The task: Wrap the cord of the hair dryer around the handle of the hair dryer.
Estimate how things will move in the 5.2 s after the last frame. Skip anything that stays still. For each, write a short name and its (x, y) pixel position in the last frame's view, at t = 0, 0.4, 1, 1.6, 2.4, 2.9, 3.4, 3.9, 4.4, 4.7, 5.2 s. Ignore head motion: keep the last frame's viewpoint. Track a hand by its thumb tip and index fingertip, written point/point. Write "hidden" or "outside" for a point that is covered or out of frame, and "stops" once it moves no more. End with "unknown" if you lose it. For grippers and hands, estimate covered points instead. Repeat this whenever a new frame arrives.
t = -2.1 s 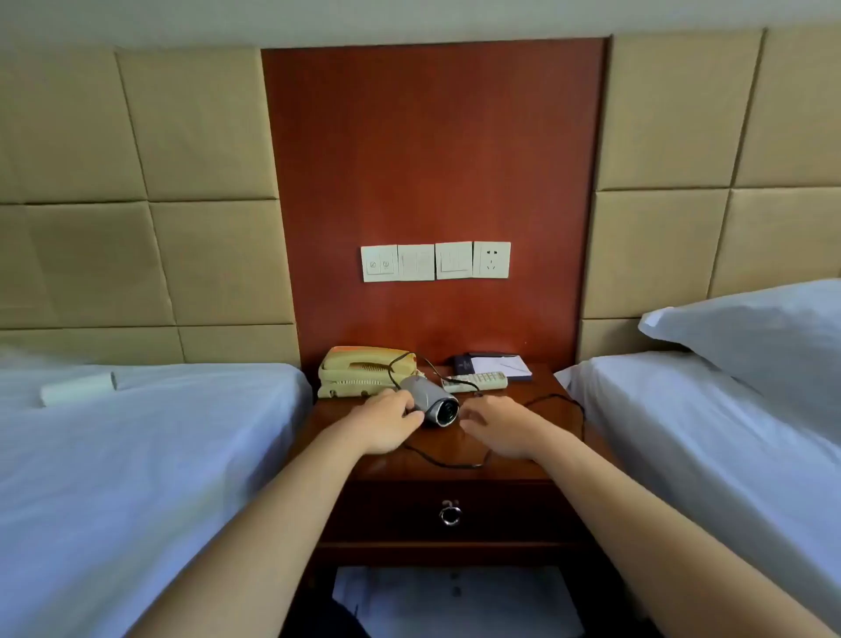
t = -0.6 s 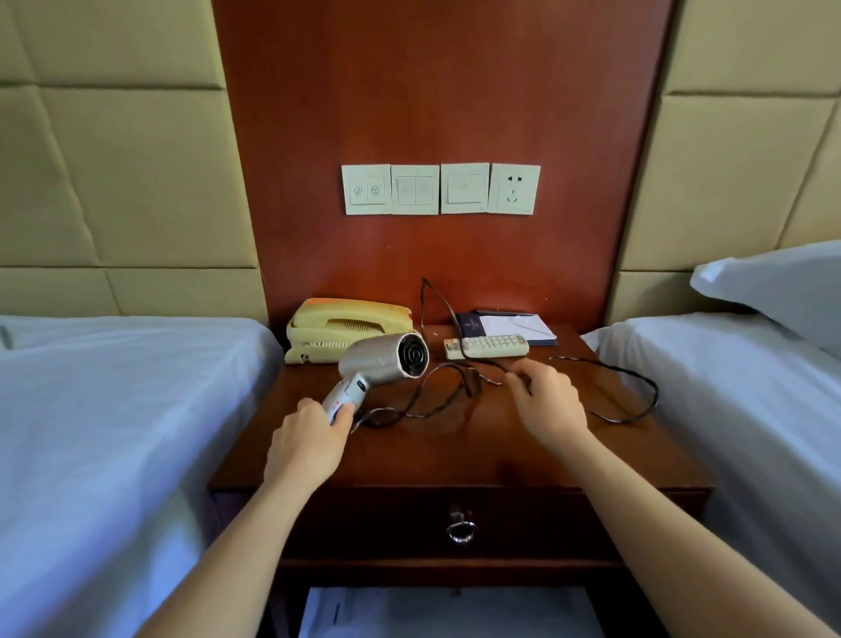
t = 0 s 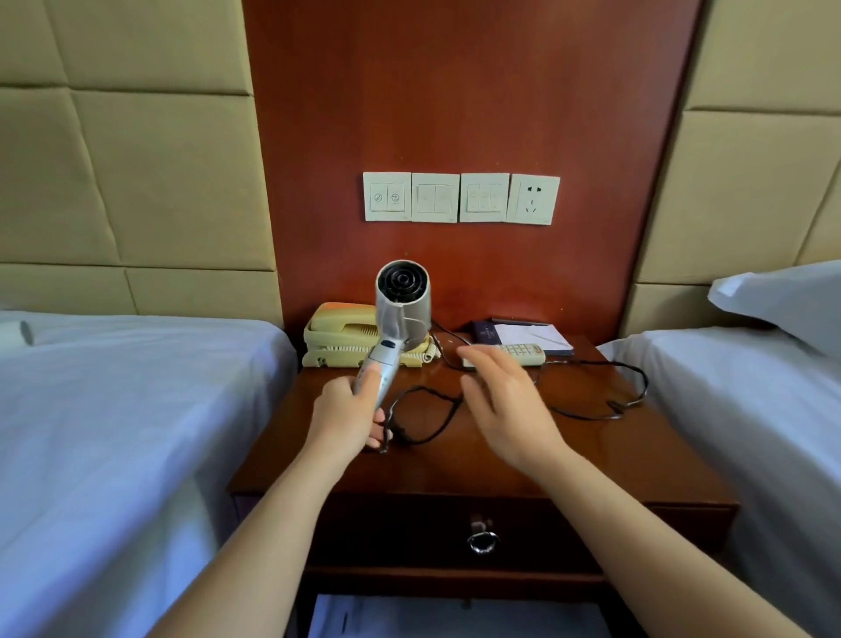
silver hair dryer with black cord: (393, 335) (388, 326) (348, 340) (467, 412) (503, 373) (451, 296) (423, 314) (421, 306) (438, 325) (470, 335) (492, 316)
left hand: (374, 362)/(378, 391) (371, 353)/(383, 390) (338, 373)/(336, 390) (422, 398)/(423, 447) (466, 369)/(461, 425) (443, 315)/(445, 368) (433, 355)/(415, 350) (443, 320)/(422, 350) (404, 349)/(410, 367) (425, 354)/(432, 381) (446, 340)/(481, 372)
right hand: (464, 377)/(456, 351) (449, 402)/(463, 419) (465, 399)/(493, 414) (497, 321)/(515, 345) (496, 289)/(516, 308) (511, 325)/(524, 353) (484, 343)/(487, 358) (425, 319)/(440, 327) (481, 274)/(500, 296) (487, 251)/(497, 277) (532, 303)/(530, 298)

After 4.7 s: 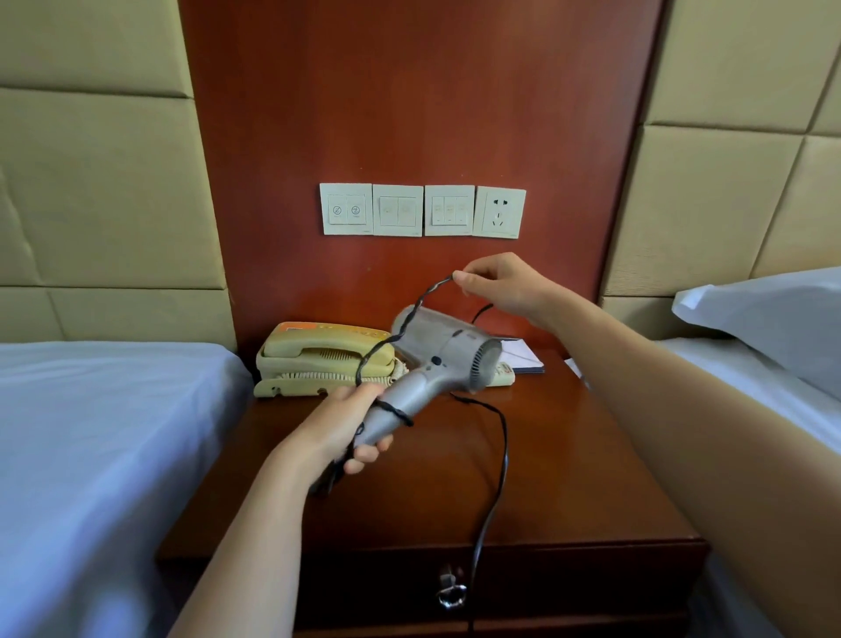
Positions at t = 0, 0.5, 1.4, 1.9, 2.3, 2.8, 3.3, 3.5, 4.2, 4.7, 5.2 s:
silver hair dryer with black cord: (435, 366) (458, 344) (334, 326) (377, 348) (400, 338) (434, 347) (462, 339) (420, 309) (355, 321) (416, 341) (424, 336)
left hand: (385, 388)/(394, 418) (407, 374)/(446, 410) (331, 350)/(342, 375) (403, 357)/(375, 371) (385, 357)/(386, 384) (384, 371)/(395, 343) (411, 365)/(406, 312) (377, 345)/(367, 289) (341, 351)/(352, 363) (404, 344)/(394, 378) (395, 346)/(398, 372)
right hand: (451, 273)/(462, 301) (500, 325)/(498, 322) (457, 352)/(460, 361) (350, 314)/(391, 323) (345, 302)/(386, 306) (458, 252)/(475, 280) (464, 260)/(475, 283) (470, 310)/(473, 324) (410, 298)/(419, 306) (342, 310)/(377, 315) (458, 277)/(488, 298)

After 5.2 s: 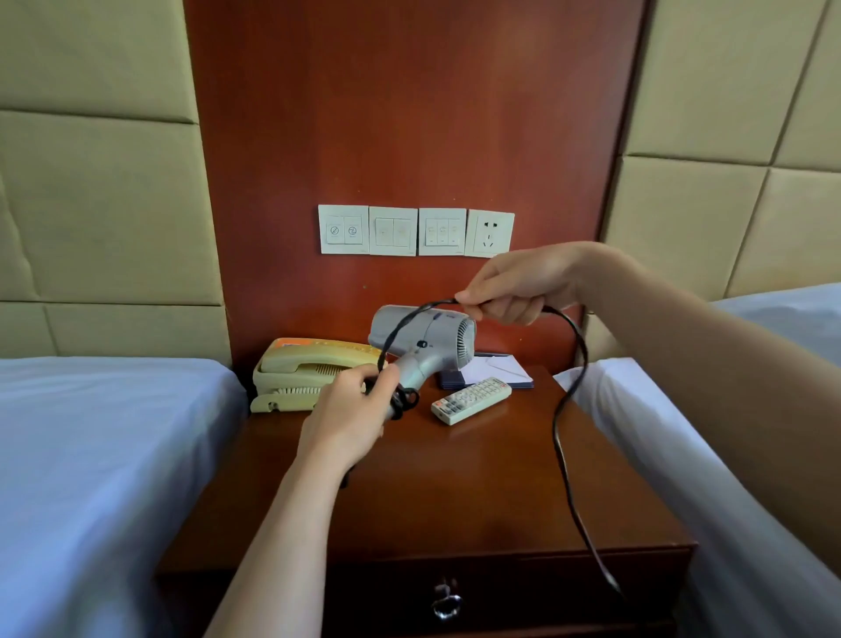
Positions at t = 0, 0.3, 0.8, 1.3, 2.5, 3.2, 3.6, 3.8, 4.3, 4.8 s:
silver hair dryer with black cord: (420, 353) (440, 360) (474, 355) (362, 306) (417, 362) (383, 363) (377, 347) (385, 351) (412, 346) (389, 347)
left hand: (394, 362)/(396, 387) (392, 377)/(397, 411) (411, 381)/(426, 411) (329, 345)/(360, 336) (393, 362)/(394, 394) (350, 361)/(353, 394) (342, 343)/(342, 382) (350, 347)/(353, 383) (374, 343)/(380, 386) (363, 355)/(378, 390)
right hand: (453, 298)/(481, 317) (468, 241)/(503, 260) (480, 267)/(513, 286) (475, 363)/(499, 391) (431, 353)/(451, 370) (575, 320)/(596, 333) (601, 265)/(621, 284) (588, 213)/(603, 235) (578, 105)/(536, 85) (411, 93)/(366, 64)

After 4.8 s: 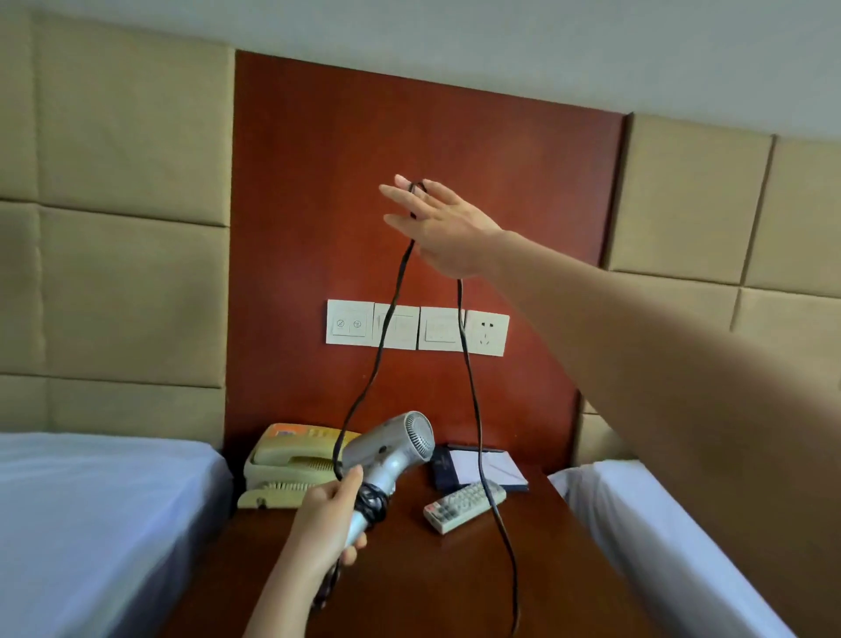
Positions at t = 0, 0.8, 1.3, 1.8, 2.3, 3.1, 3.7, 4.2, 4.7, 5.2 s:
silver hair dryer with black cord: (384, 460) (398, 490) (417, 522) (451, 488) (474, 531) (439, 490) (417, 490) (451, 507) (430, 505) (392, 503)
left hand: (358, 465)/(370, 502) (382, 492)/(386, 523) (390, 514)/(391, 551) (423, 490)/(462, 530) (447, 506)/(487, 550) (412, 493)/(447, 519) (390, 490)/(418, 525) (421, 494)/(438, 551) (399, 491)/(418, 547) (363, 497)/(385, 547)
right hand: (418, 234)/(382, 208) (480, 495)/(496, 480) (490, 558)/(514, 601) (464, 426)/(484, 466) (475, 436)/(498, 483) outside (578, 464)/(601, 505) (536, 316)/(517, 329) (504, 364)/(479, 364) (405, 404)/(397, 410)

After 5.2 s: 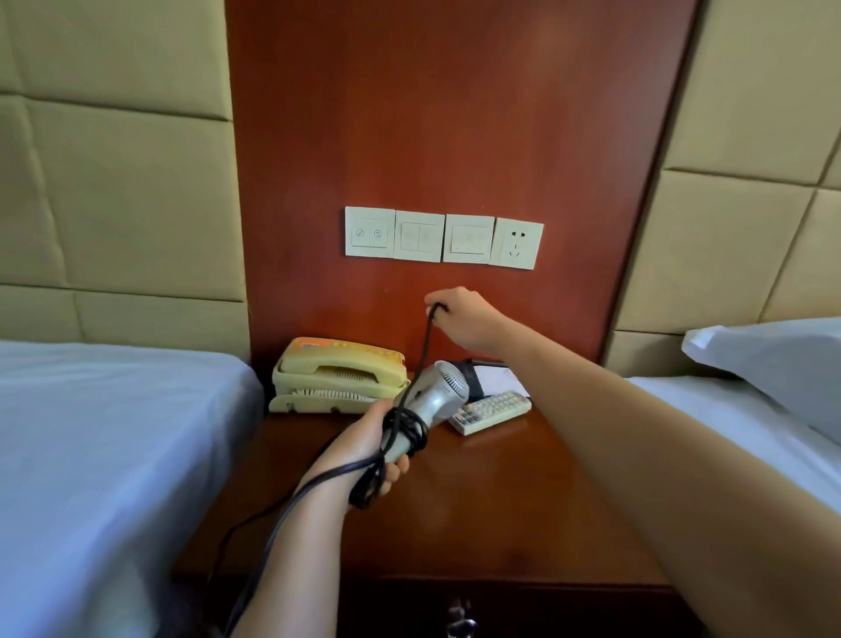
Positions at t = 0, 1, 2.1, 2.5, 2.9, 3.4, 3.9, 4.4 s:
silver hair dryer with black cord: (422, 405) (378, 449) (407, 439) (425, 434) (402, 397) (424, 430) (370, 433) (410, 421)
left hand: (393, 398)/(417, 444) (381, 407)/(394, 442) (385, 422)/(390, 472) (365, 441)/(386, 460) (344, 418)/(366, 447) (398, 436)/(382, 476) (318, 444)/(312, 476) (336, 416)/(330, 388)
right hand: (434, 309)/(425, 317) (370, 431)/(362, 427) (423, 359)/(426, 386) (513, 341)/(518, 359) (515, 447)/(511, 458) (534, 499)/(518, 495) (542, 490)/(521, 474) (486, 472)/(483, 439)

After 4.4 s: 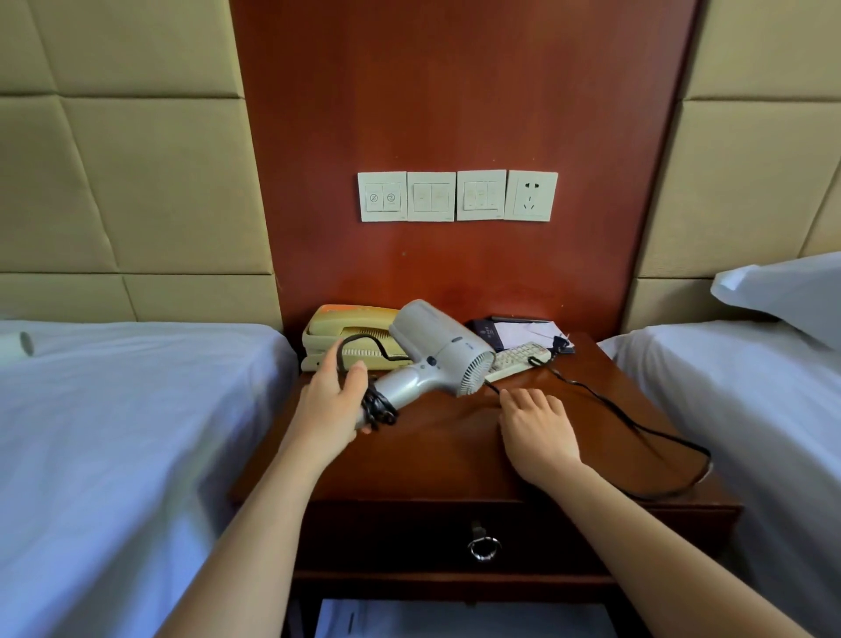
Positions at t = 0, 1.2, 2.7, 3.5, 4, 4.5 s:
silver hair dryer with black cord: (428, 367) (335, 347) (492, 448) (382, 336) (422, 386) (452, 434)
left hand: (358, 360)/(352, 338) (309, 357)/(317, 393) (438, 434)/(414, 445) (354, 354)/(357, 390) (373, 357)/(370, 397) (432, 421)/(391, 419)
right hand: (504, 412)/(502, 384) (379, 423)/(391, 436) (495, 362)/(504, 376) (425, 414)/(444, 441) (416, 377)/(429, 398) (405, 393)/(428, 403)

